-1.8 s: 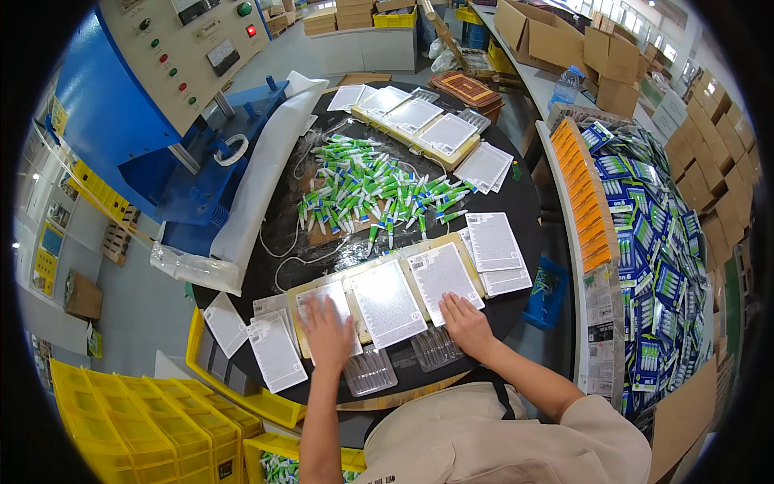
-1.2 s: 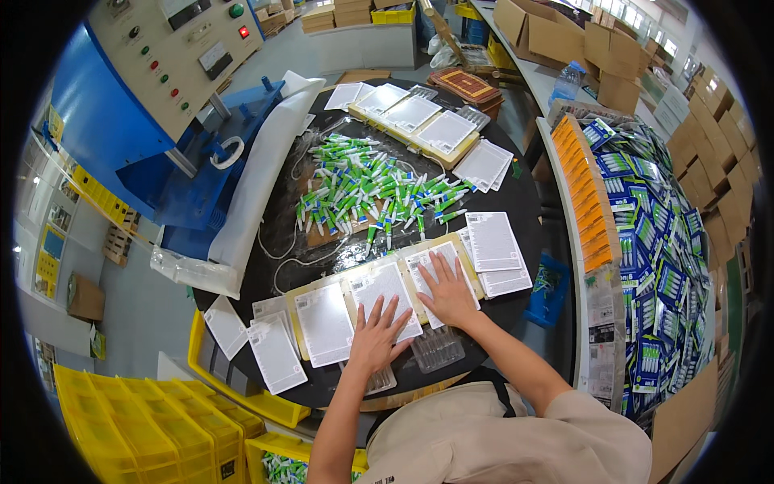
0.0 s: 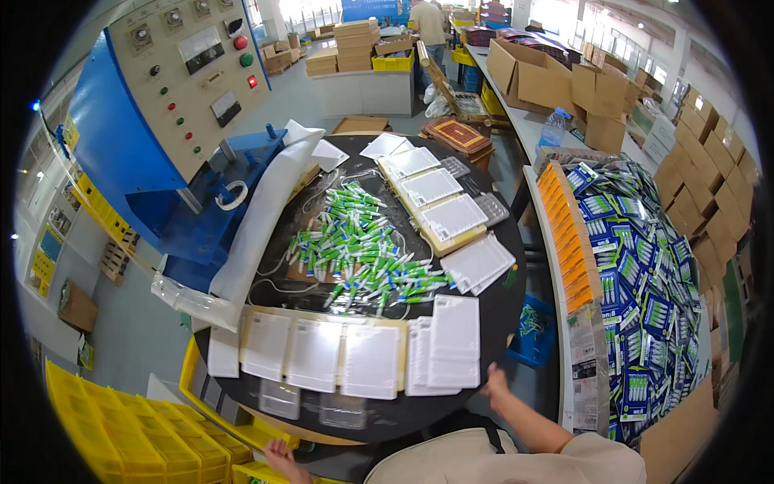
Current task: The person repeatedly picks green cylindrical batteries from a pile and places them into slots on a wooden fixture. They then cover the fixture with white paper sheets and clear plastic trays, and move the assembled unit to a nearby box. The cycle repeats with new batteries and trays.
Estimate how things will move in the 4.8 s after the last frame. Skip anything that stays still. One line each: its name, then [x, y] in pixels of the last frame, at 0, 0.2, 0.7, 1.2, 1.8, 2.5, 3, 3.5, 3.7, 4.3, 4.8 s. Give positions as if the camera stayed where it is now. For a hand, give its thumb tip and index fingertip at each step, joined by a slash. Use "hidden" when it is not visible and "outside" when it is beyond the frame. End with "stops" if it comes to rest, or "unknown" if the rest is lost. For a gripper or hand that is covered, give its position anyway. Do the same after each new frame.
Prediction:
sealed blister pack: [431, 186] [431, 186] [414, 313] [372, 325] [413, 326] [492, 390] hidden hidden hidden hidden hidden
sealed blister pack: [409, 162] [409, 162] [409, 162] [409, 162] [441, 314] [463, 342] hidden hidden hidden hidden hidden
sealed blister pack: [453, 217] [453, 217] [453, 217] [453, 217] [318, 354] [454, 348] hidden hidden hidden hidden hidden
clear plastic blister tray: hidden hidden [414, 393] [414, 393] hidden hidden [325, 407] [331, 405] [336, 405] [311, 355] [309, 354]
clear plastic blister tray: hidden hidden [416, 387] [416, 387] [416, 387] [416, 387] [416, 387] [409, 388] [413, 385] [363, 340] [362, 341]
left hand: [261, 446]/[271, 437] [306, 460]/[317, 452] [297, 446]/[310, 428] [230, 412]/[248, 404] [350, 382]/[335, 362] [379, 384]/[365, 358] [336, 431]/[333, 425] [331, 414]/[328, 406] [332, 425]/[329, 421] [326, 378]/[326, 371] [359, 387]/[346, 362]
right hand: [489, 363]/[481, 374] [460, 400]/[456, 407] [436, 346]/[424, 322] [429, 335]/[421, 315] [419, 351]/[422, 338] [497, 352]/[497, 341] [596, 353]/[609, 345] [414, 395]/[416, 391] [410, 401]/[412, 396] [371, 360]/[373, 355] [417, 409]/[412, 398]

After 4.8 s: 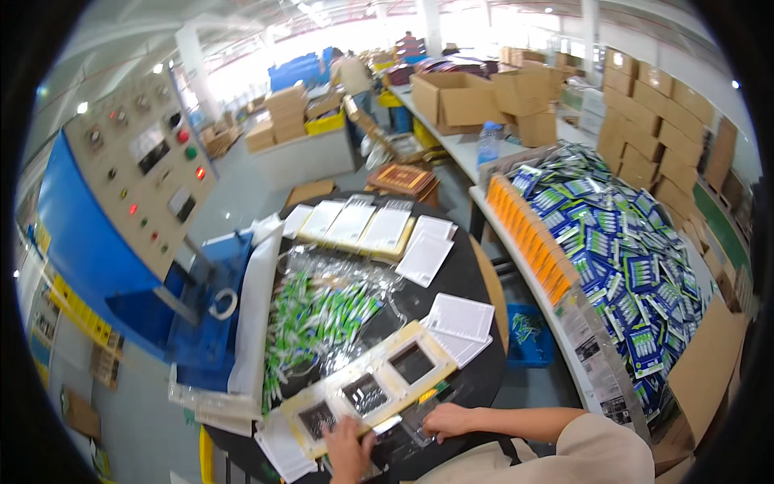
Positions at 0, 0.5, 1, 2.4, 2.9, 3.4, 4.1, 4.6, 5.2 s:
clear plastic blister tray: [421, 422] [422, 426] [411, 365] stops
green and white tube: hidden hidden hidden hidden [300, 367] [309, 366] [344, 405] [345, 408] [326, 414]
left hand: [376, 438]/[356, 419] [435, 438]/[410, 419] [445, 442]/[432, 425] [328, 439]/[317, 436] [316, 426]/[304, 417] [283, 389]/[282, 386] [338, 437]/[327, 434] stops
right hand: [440, 442]/[431, 434] [435, 432]/[435, 431] [427, 383]/[422, 377] [337, 432]/[324, 425] [307, 369]/[304, 365] [316, 374]/[313, 369] [362, 406]/[355, 404] [366, 415]/[353, 411] [343, 424]/[330, 418]

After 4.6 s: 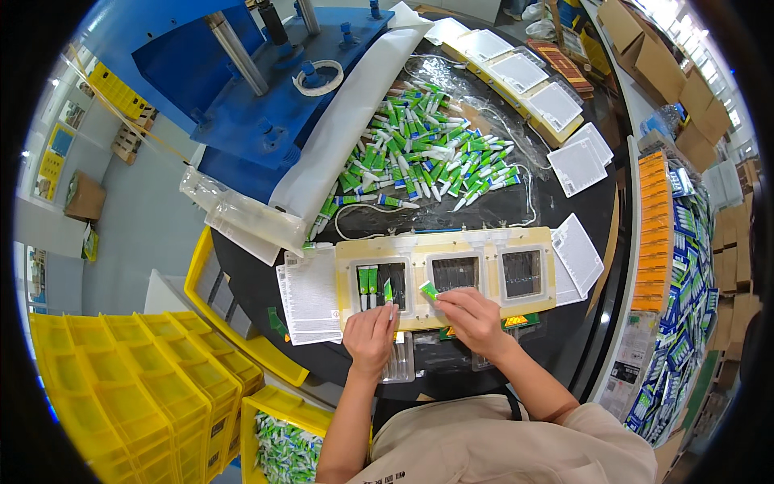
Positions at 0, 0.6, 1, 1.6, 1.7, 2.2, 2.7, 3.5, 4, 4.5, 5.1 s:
green and white tube: [432, 293] [391, 281] stops
green and white tube: [395, 202] [395, 202] [408, 206] [402, 281] stops
green and white tube: hidden hidden hidden hidden hidden hidden [391, 163] [442, 278] stops
green and white tube: hidden hidden hidden hidden hidden hidden [423, 170] [455, 276] stops
green and white tube: hidden hidden hidden hidden hidden hidden hidden [452, 171] [474, 278] [460, 279] [467, 274]
left hand: [393, 309]/[389, 306] [388, 312]/[384, 301] [381, 314]/[375, 292] [392, 318]/[390, 291] [393, 318]/[391, 291] [390, 316]/[387, 288] [394, 173]/[383, 171] [451, 303]/[454, 285] [450, 323]/[443, 287] [438, 305]/[439, 284] [439, 309]/[442, 285]
right hand: [447, 312]/[440, 302] [404, 302]/[394, 287] [419, 219]/[417, 212] [410, 322]/[406, 310] [410, 320]/[402, 304] [420, 261]/[417, 249] [419, 198]/[421, 191] [439, 194]/[444, 188] [478, 292]/[477, 278] [469, 281]/[464, 274] [469, 299]/[464, 283]

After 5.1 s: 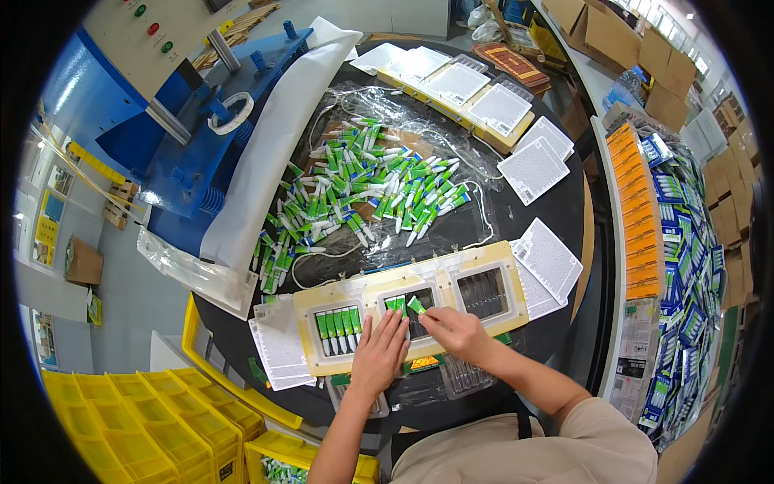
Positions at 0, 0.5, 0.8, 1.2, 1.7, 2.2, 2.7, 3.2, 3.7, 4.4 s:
green and white tube: hidden [419, 229] [434, 237] [422, 307] stops
green and white tube: hidden [355, 227] [351, 221] [364, 303] [434, 311] [431, 302] stops
green and white tube: hidden hidden hidden [422, 231] [413, 237] [420, 222] [467, 296] [477, 288] [476, 291] [481, 286]
left hand: [407, 343]/[406, 319] [376, 299]/[377, 276] [359, 242]/[362, 232] [363, 309]/[358, 297] [436, 339]/[444, 324] [442, 325]/[435, 312] [435, 333]/[428, 314] [438, 337]/[435, 318] [424, 332]/[422, 314] [450, 212]/[444, 205]
right hand: [432, 330]/[421, 315] [434, 241]/[431, 236] [442, 260]/[434, 248] [434, 330]/[424, 309] [425, 235]/[416, 230] [435, 239]/[431, 232] [474, 325]/[469, 309] [476, 314]/[479, 299] [462, 322]/[462, 307] [490, 305]/[486, 288]

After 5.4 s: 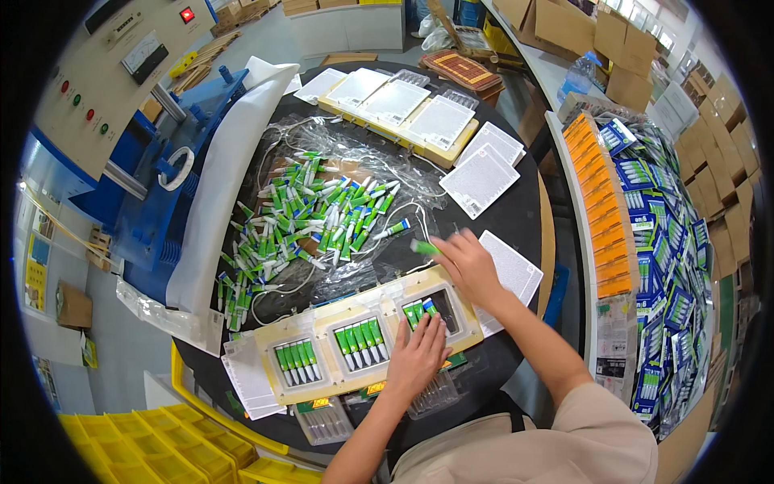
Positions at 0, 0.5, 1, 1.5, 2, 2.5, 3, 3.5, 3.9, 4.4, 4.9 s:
green and white tube: [424, 248] [436, 305] [439, 304] [441, 304] [443, 304] [437, 308] [439, 314] [439, 314] [439, 314] hidden hidden
white backing card: [510, 269] [510, 269] [510, 269] [510, 269] [510, 269] [510, 269] [510, 269] [510, 269] [499, 269] [462, 306] [437, 319]
left hand: [447, 348]/[440, 325] [439, 350]/[428, 322] stops
right hand: [436, 259]/[432, 243] [446, 330]/[442, 311] [433, 330]/[442, 325] [438, 338]/[439, 320] [453, 321]/[454, 310] [449, 308]/[440, 296] [442, 266]/[436, 256] [443, 319]/[442, 305] [523, 293]/[509, 272] [501, 335]/[492, 319] [455, 357]/[447, 339]

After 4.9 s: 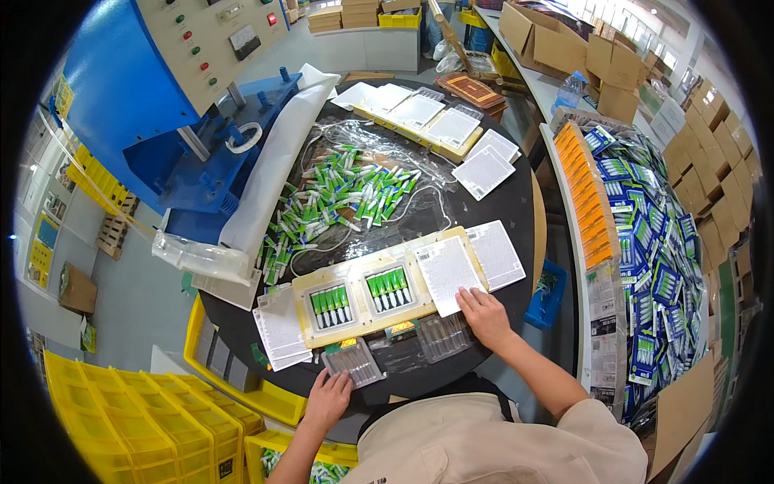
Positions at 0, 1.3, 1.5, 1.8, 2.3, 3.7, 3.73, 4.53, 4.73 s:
white backing card: [495, 254] [392, 294] [394, 293] [394, 294] [304, 302] [304, 302] [304, 302] hidden hidden
white backing card: [282, 324] [332, 311] [335, 309] [335, 309] [261, 285] [261, 285] [261, 285] hidden hidden
left hand: [349, 391]/[348, 379] [351, 351]/[352, 333] [353, 353]/[355, 336] [352, 349]/[357, 333] [361, 348]/[355, 323] [285, 428]/[297, 420] [293, 430]/[307, 421] [234, 352]/[244, 344] [233, 346]/[244, 337]
right hand: [465, 312]/[458, 295] [419, 322]/[410, 304] [416, 325]/[409, 305] [403, 335]/[400, 307] [395, 314]/[395, 291] [490, 344]/[484, 345] [482, 357]/[478, 357] [415, 335]/[410, 294] [402, 331]/[395, 302]

